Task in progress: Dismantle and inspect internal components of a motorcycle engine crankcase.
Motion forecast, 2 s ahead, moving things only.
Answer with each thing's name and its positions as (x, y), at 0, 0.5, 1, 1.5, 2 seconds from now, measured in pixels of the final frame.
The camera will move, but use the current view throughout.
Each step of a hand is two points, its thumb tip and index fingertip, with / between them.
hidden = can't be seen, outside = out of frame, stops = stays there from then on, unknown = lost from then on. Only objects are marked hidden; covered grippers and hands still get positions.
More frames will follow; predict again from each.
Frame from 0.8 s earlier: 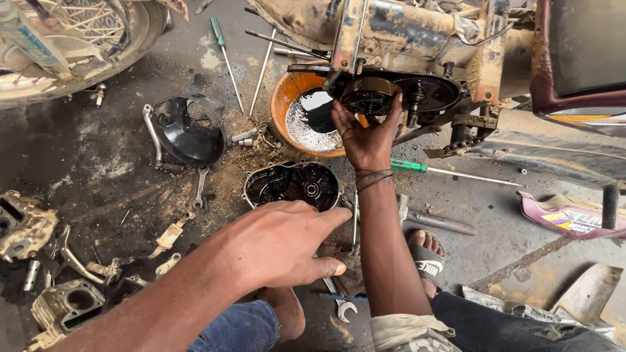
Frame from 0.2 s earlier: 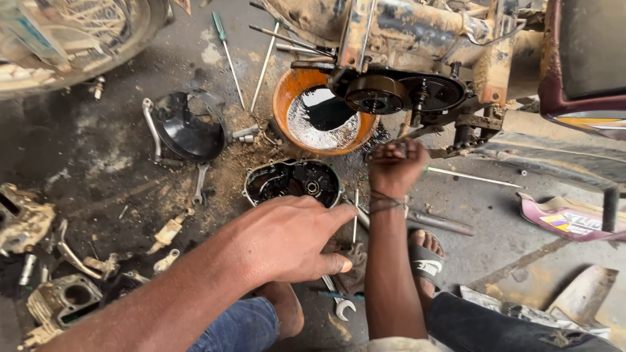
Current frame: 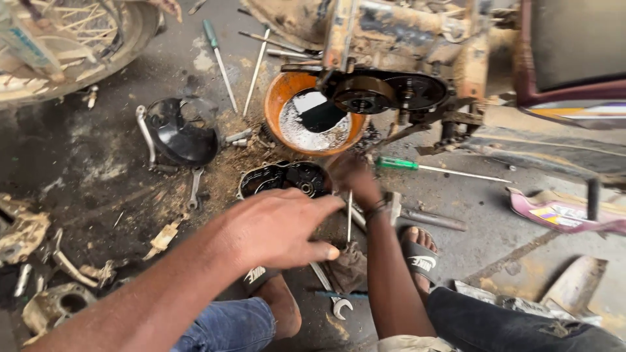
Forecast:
dirty grey-brown rag: (347, 267) (346, 258) hidden (289, 255) (305, 243)
left hand: (331, 256)/(337, 202) (331, 267)/(333, 200) (237, 221)/(236, 162) (250, 236)/(266, 185) (267, 243)/(285, 192)
right hand: (342, 176)/(334, 171) (336, 235)/(342, 224) (327, 163)/(309, 147) (405, 118)/(388, 117) (395, 114)/(385, 125)

